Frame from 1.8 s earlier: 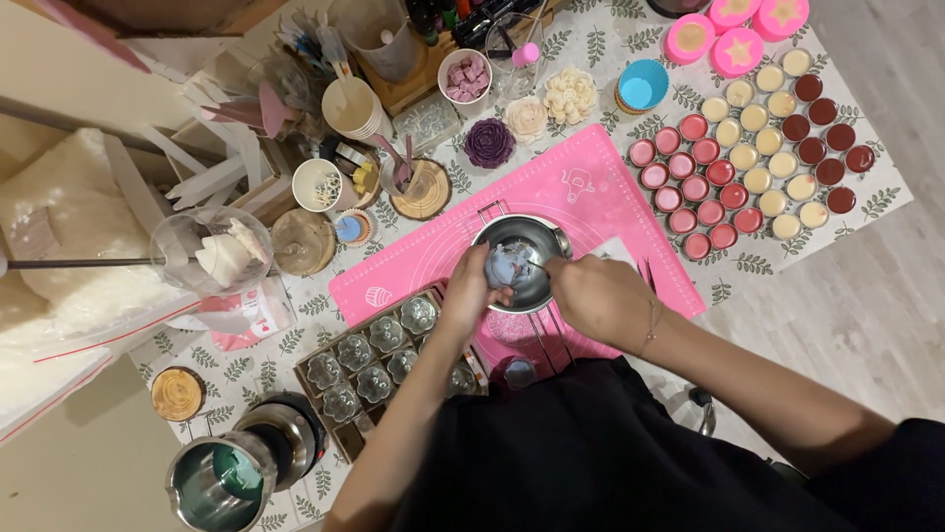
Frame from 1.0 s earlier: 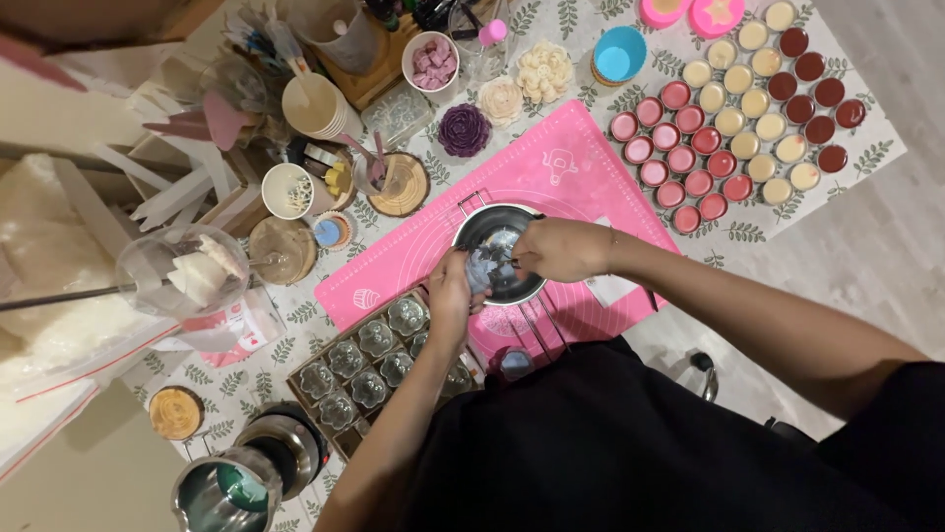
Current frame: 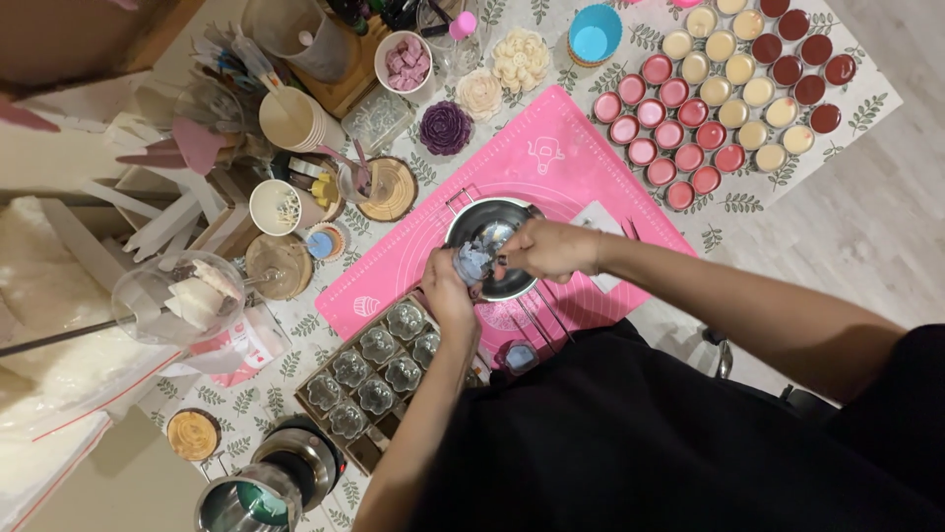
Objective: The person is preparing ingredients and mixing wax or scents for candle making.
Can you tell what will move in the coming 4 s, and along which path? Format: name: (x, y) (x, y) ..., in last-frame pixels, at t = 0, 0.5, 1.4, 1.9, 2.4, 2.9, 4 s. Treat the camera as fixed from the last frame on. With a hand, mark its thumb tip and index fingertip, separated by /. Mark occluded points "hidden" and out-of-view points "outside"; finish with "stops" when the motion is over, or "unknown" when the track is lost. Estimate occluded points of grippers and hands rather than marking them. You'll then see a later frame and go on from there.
thin metal spoon: (495, 259) (501, 245) (513, 254) (506, 254) (502, 255) (488, 245) (499, 249)
left hand: (442, 249)/(462, 256) (459, 233)/(471, 248) (440, 249)/(470, 246) (458, 237)/(485, 241) (450, 236)/(476, 244) (436, 243)/(458, 261) (452, 242)/(473, 256)
right hand: (506, 262)/(503, 280) (516, 252)/(513, 261) (525, 263)/(519, 255) (531, 273)/(532, 263) (530, 275)/(526, 256) (511, 249)/(519, 254) (511, 254)/(514, 272)

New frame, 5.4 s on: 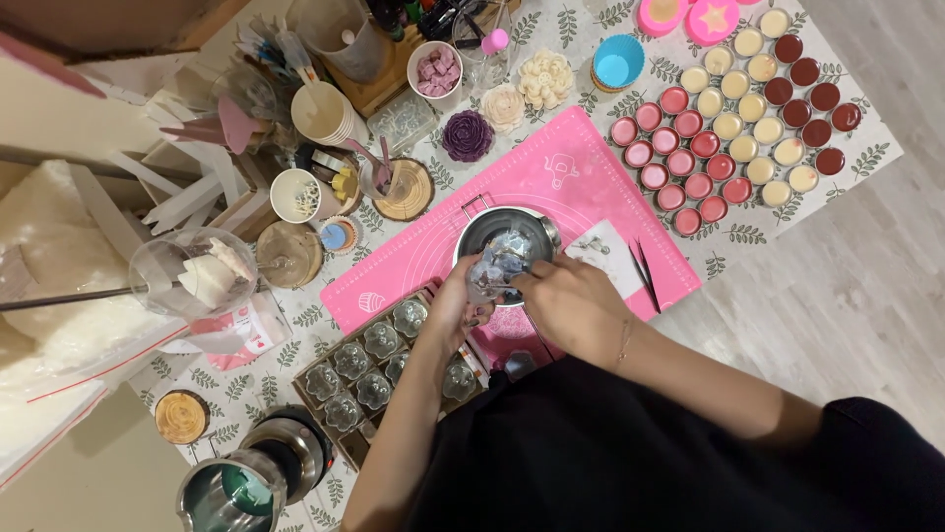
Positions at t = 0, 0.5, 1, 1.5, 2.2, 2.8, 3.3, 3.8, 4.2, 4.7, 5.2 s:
thin metal spoon: (515, 272) (509, 280) (513, 275) (535, 258) (518, 277) (517, 278) (510, 280) (533, 268) (514, 284) stops
left hand: (475, 255)/(500, 274) (472, 270)/(485, 274) (489, 284)/(485, 276) (474, 265)/(493, 276) (468, 261)/(498, 281) (459, 257)/(484, 259) (464, 260)/(481, 261) (446, 256)/(474, 258) (454, 261)/(489, 265) (464, 269)/(500, 286) (458, 274)/(494, 297)
right hand: (533, 302)/(521, 289) (534, 310)/(521, 283) (536, 307)/(525, 280) (566, 278)/(561, 269) (544, 315)/(533, 282) (533, 291)/(525, 281) (533, 308)/(524, 285) (549, 284)/(545, 268) (545, 296)/(532, 284) (537, 302)/(529, 285) (546, 290)/(537, 280)

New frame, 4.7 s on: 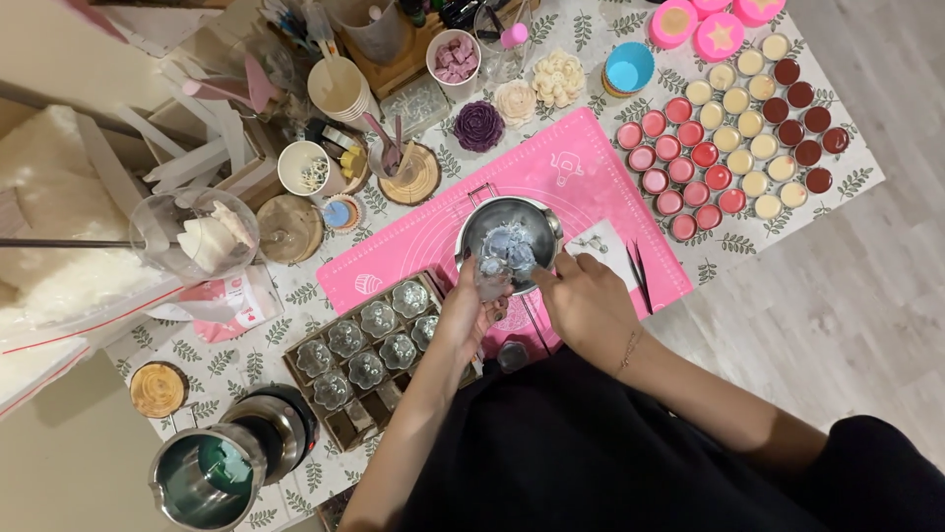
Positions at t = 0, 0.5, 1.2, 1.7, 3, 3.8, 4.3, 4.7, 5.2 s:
small flower-shaped glass cup: (492, 278) (484, 284) (491, 281) (491, 282) (468, 336) (396, 386) stops
small flower-shaped glass cup: (512, 355) (512, 355) (512, 355) (512, 355) (512, 355) (512, 355) (512, 355) (479, 337) (427, 309)
thin metal spoon: (526, 273) (531, 268) (529, 264) (538, 261) (532, 254) (539, 259) (519, 242) (530, 233) (521, 233)
left hand: (470, 257)/(504, 276) (463, 261)/(497, 287) (473, 262)/(506, 287) (474, 262)/(508, 289) (451, 337)/(470, 303) (428, 394)/(379, 382) (500, 356)/(483, 324) (501, 331)/(488, 316) (444, 315)/(420, 294)
right hand: (546, 290)/(538, 274) (557, 278)/(547, 268) (551, 283)/(540, 265) (559, 280)/(548, 266) (556, 266)/(550, 251) (543, 266)/(536, 249) (539, 251)/(536, 235) (546, 250)/(547, 237) (536, 246)/(543, 234)

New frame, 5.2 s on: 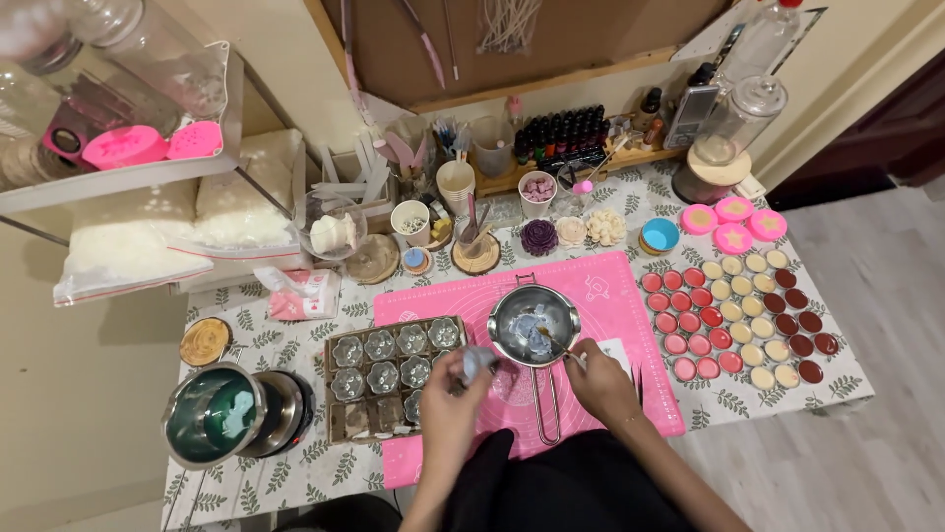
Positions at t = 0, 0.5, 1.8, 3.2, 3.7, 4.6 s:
small flower-shaped glass cup: (474, 364) (478, 352) (505, 325) (513, 372) (516, 372) (536, 352)
thin metal spoon: (560, 346) (550, 349) (543, 337) (523, 370) (518, 371) (550, 352)
left hand: (486, 373)/(471, 353) (494, 359)/(482, 337) (531, 348)/(523, 311) (535, 389)/(525, 364) (538, 385)/(525, 361) (552, 372)/(544, 345)
right hand: (570, 359)/(577, 354) (560, 362)/(561, 355) (566, 350)/(563, 351) (536, 374)/(538, 382) (534, 375)/(547, 385) (565, 356)/(556, 358)

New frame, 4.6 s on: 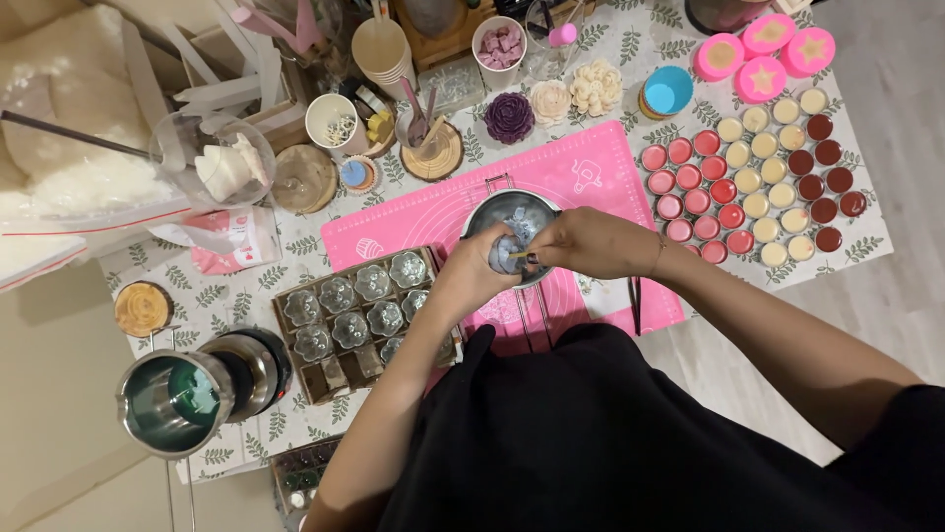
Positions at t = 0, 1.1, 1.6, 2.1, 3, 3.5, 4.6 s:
small flower-shaped glass cup: (505, 256) (502, 259) (512, 264) (511, 267) (495, 262) (507, 282) (495, 250)
thin metal spoon: (521, 256) (523, 267) (542, 272) (532, 269) (518, 260) (519, 270) (516, 253)
left hand: (526, 276)/(513, 245) (525, 280)/(516, 253) (534, 286)/(537, 265) (535, 285)/(526, 261) (511, 277)/(501, 248) (535, 286)/(514, 270) (518, 260)/(506, 250)
right hand: (539, 260)/(529, 259) (546, 271)/(539, 292) (560, 278)/(549, 289) (551, 281)/(543, 301) (536, 269)/(535, 287) (530, 270)/(530, 287) (537, 265)/(533, 280)

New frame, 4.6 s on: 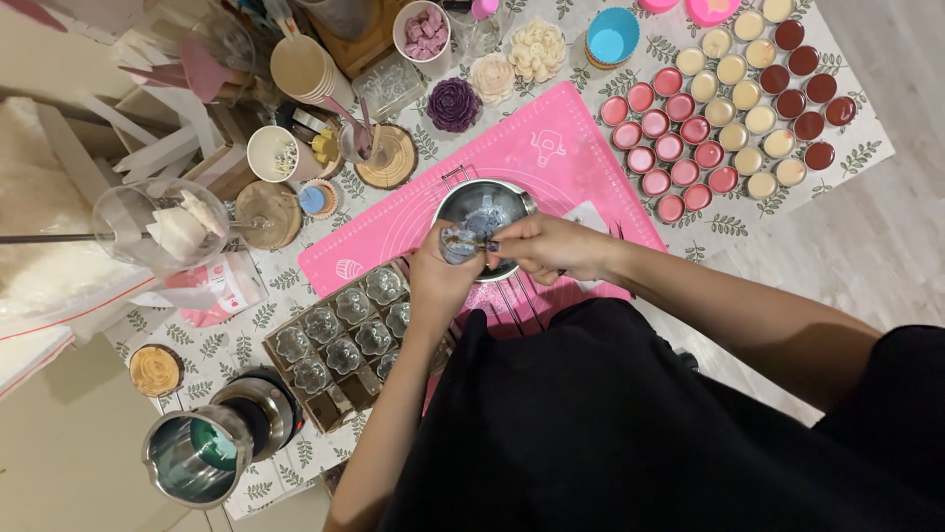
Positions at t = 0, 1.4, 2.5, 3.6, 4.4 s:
thin metal spoon: (477, 244) (488, 247) (466, 245) (480, 234) (506, 230)
left hand: (483, 249)/(469, 241) (495, 253)/(472, 232) (471, 255)/(450, 235) (479, 262)/(462, 232) (479, 269)/(457, 234)
right hand: (501, 251)/(500, 268) (512, 255)/(507, 272) (483, 247)/(488, 264) (502, 251)/(504, 261) (541, 244)/(526, 232)

